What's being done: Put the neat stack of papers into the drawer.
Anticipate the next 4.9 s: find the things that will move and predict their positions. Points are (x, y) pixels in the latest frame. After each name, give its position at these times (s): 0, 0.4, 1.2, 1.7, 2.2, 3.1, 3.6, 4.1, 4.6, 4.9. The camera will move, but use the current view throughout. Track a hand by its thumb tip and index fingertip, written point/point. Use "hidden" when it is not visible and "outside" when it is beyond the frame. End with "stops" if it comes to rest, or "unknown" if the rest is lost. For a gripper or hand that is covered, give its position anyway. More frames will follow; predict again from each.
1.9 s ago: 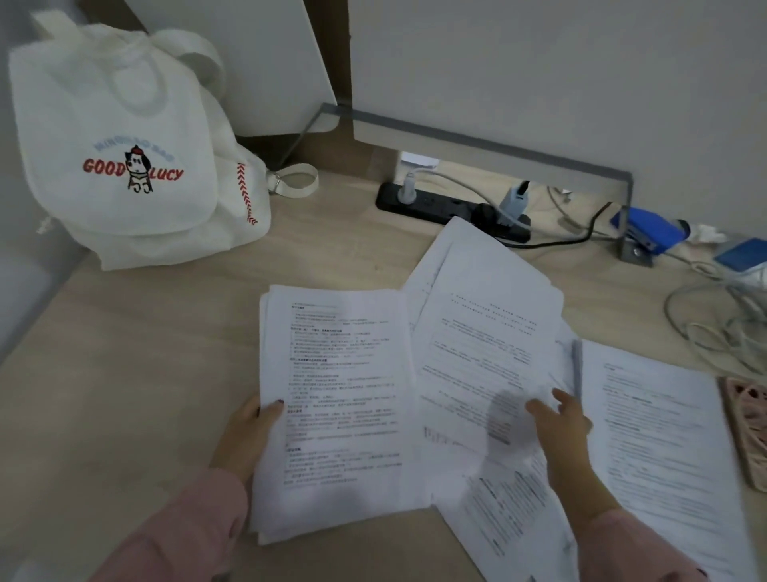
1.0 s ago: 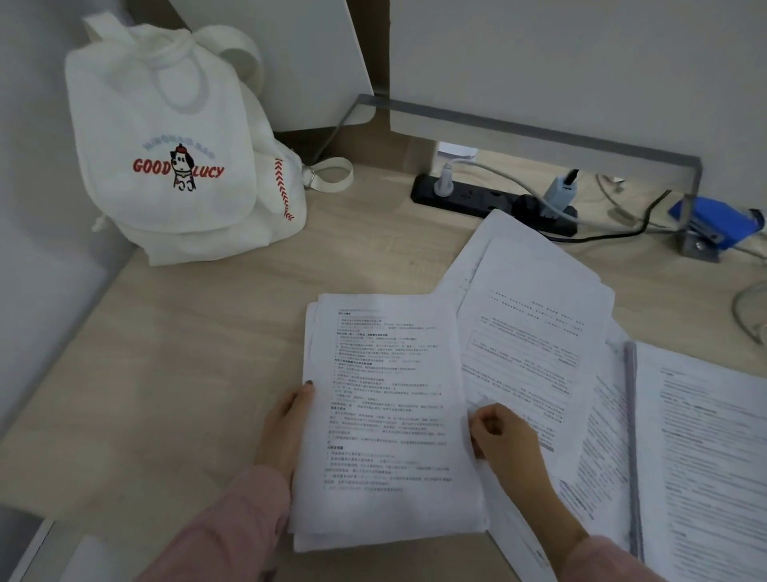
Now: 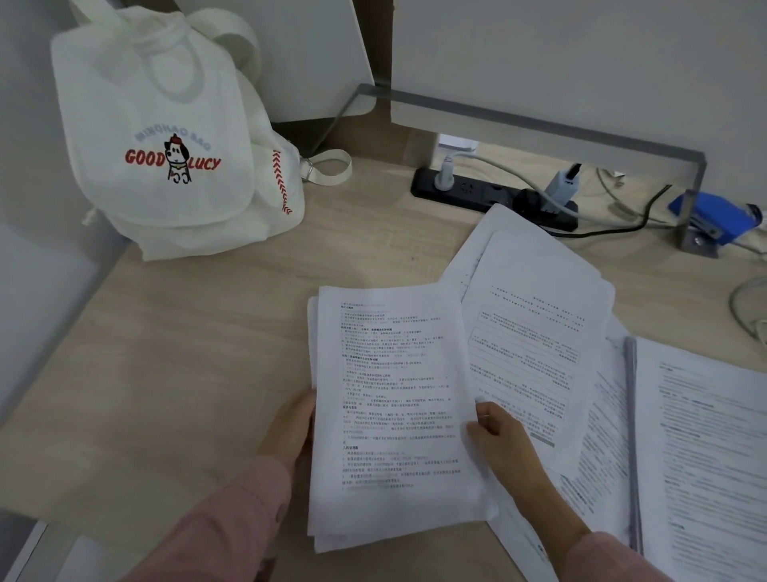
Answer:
stack of printed papers: (395, 414) (345, 398) (293, 421) (358, 413) (357, 414) (358, 416) (333, 432) (337, 428) (313, 432) (361, 438)
printed sheet with bold headings: (399, 410) (466, 379) (392, 393) (366, 416) (365, 418) (362, 416) hidden hidden hidden (365, 437)
sheet with boxed text: (533, 348) (533, 348) (533, 348) (524, 350) (520, 338) (553, 270) (501, 362) (456, 407) (402, 421) (471, 382)
printed text sheet: (467, 258) (467, 258) (467, 258) (467, 258) (447, 279) (404, 341) (381, 375) (501, 343) stops
left hand: (329, 388)/(341, 393) (295, 382)/(306, 380) (271, 394)/(290, 392) (292, 403)/(290, 387) (292, 408)/(287, 392) (295, 405)/(289, 394) (296, 406)/(295, 391) (296, 406)/(297, 392) stops
right hand: (471, 425)/(467, 426) (536, 403)/(528, 404) (466, 389)/(454, 392) (560, 399)/(603, 401) (531, 366)/(537, 374) (610, 300)/(588, 285) (564, 371)/(549, 380) (520, 394)/(522, 415) (479, 393)/(476, 397) (540, 324)/(528, 314)

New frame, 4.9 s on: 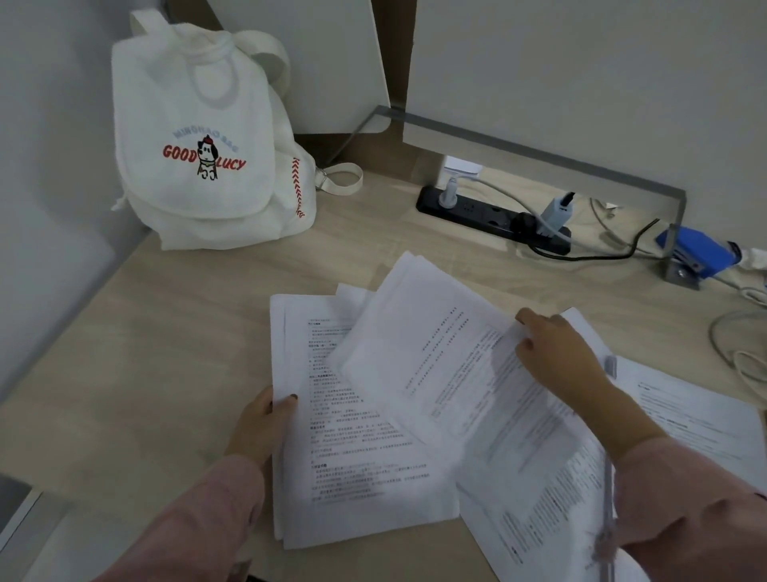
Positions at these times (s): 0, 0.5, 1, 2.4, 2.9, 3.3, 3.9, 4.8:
stack of printed papers: (354, 432) (304, 406) (344, 422) (355, 409) (369, 411) (366, 372) (463, 355) (697, 507)
sheet with boxed text: (461, 378) (382, 423) (379, 412) (364, 404) hidden hidden hidden hidden
printed text sheet: (493, 351) (493, 351) (489, 340) (543, 307) (386, 389) (378, 375) hidden hidden
left hand: (296, 397)/(301, 382) (269, 356)/(305, 375) (312, 386)/(307, 380) (293, 396)/(294, 391) (324, 379)/(309, 372) (312, 365)/(314, 329) (391, 363)/(393, 349) (653, 469)/(649, 456)
right hand: (529, 334)/(519, 325) (370, 363)/(348, 355) (466, 371)/(482, 355) (592, 378)/(586, 364) (419, 470)/(415, 483) (474, 402)/(494, 380) (516, 379)/(518, 349) (766, 513)/(759, 521)

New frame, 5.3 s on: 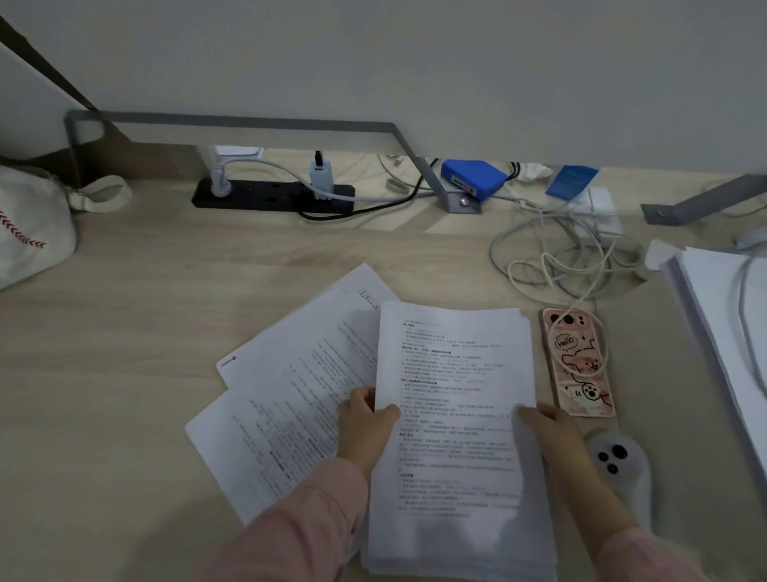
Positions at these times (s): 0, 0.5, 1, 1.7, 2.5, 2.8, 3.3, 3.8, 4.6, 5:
stack of printed papers: (458, 432) (352, 408) (98, 427) (83, 429) stops
double-sided printed sheet: (300, 408) (300, 408) (300, 408) (332, 412) (341, 462) (407, 406) (468, 352) (455, 343) (342, 372) (428, 320)
sheet with QR codes: hidden hidden (314, 351) (314, 351) (314, 351) (324, 435) (356, 404) (310, 357) (287, 297) (383, 301)
sheet with handwritten notes: hidden hidden hidden hidden (353, 309) (355, 297) (358, 282) (203, 320) (209, 364) (255, 361)
left hand: (404, 404)/(387, 393) (274, 376)/(277, 361) (0, 396)/(8, 385) (236, 410)/(230, 380) (261, 384)/(282, 370) (254, 389)/(239, 351) (299, 348)/(278, 325) (267, 416)/(261, 410) (241, 436)/(251, 438) (218, 449)/(225, 443)
right hand: (521, 413)/(515, 421) (406, 371)/(405, 358) (149, 412)/(139, 399) (396, 414)/(416, 410) (365, 384)/(367, 385) (444, 368)/(452, 360) (519, 350)/(514, 350) (497, 354)/(495, 346) (379, 369)/(383, 364) (420, 343)/(433, 346)

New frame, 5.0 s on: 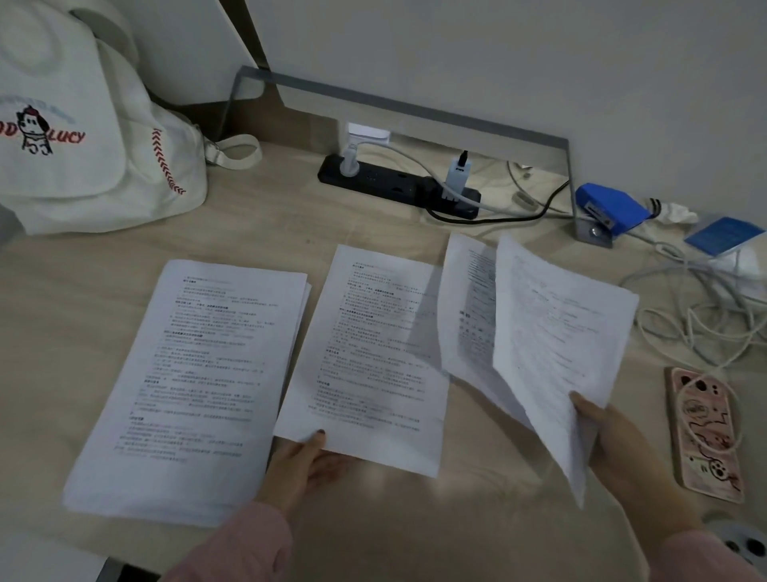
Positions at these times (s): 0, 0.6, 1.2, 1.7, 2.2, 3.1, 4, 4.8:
stack of printed papers: (198, 384) (198, 384) (198, 384) (215, 393) (232, 400) (243, 301) (279, 331) (319, 337)
double-sided printed sheet: (557, 354) (400, 383) (311, 385) (181, 399) (190, 407) hidden hidden hidden
sheet with handwritten notes: (372, 354) (313, 445) hidden hidden hidden hidden hidden hidden
left hand: (326, 434)/(336, 430) (347, 459)/(356, 442) (232, 387)/(241, 377) (111, 392)/(131, 355) (131, 386)/(136, 376) (81, 318)/(131, 278) (213, 276)/(197, 287) (171, 322)/(193, 298)
right hand: (562, 380)/(554, 381) (449, 391)/(445, 377) (388, 401)/(379, 374) (276, 416)/(277, 397) (254, 408)/(269, 396) (289, 301)/(296, 268) (323, 319)/(341, 288) (418, 359)/(404, 331)

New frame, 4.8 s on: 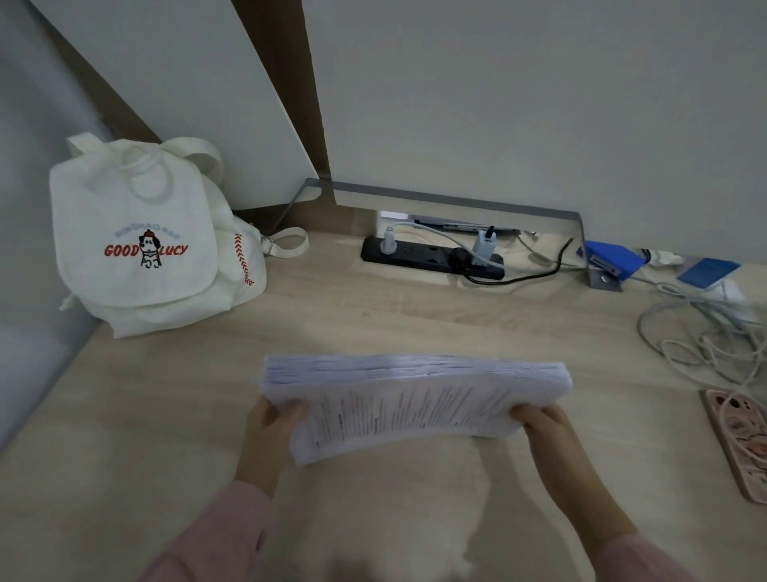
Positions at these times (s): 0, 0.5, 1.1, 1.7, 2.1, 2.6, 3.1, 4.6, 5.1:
stack of printed papers: (413, 402) (412, 395) (411, 413) (424, 377) (422, 397) (280, 467) outside outside outside
left hand: (309, 403)/(315, 379) (314, 405)/(319, 394) (303, 386)/(325, 398) (353, 393)/(346, 359) (346, 456)/(325, 423) (196, 532)/(177, 495) outside outside outside
right hand: (510, 410)/(496, 386) (504, 417)/(490, 394) (502, 406)/(487, 387) (520, 431)/(493, 401) (471, 398)/(457, 382) (372, 434)/(344, 415) outside outside outside

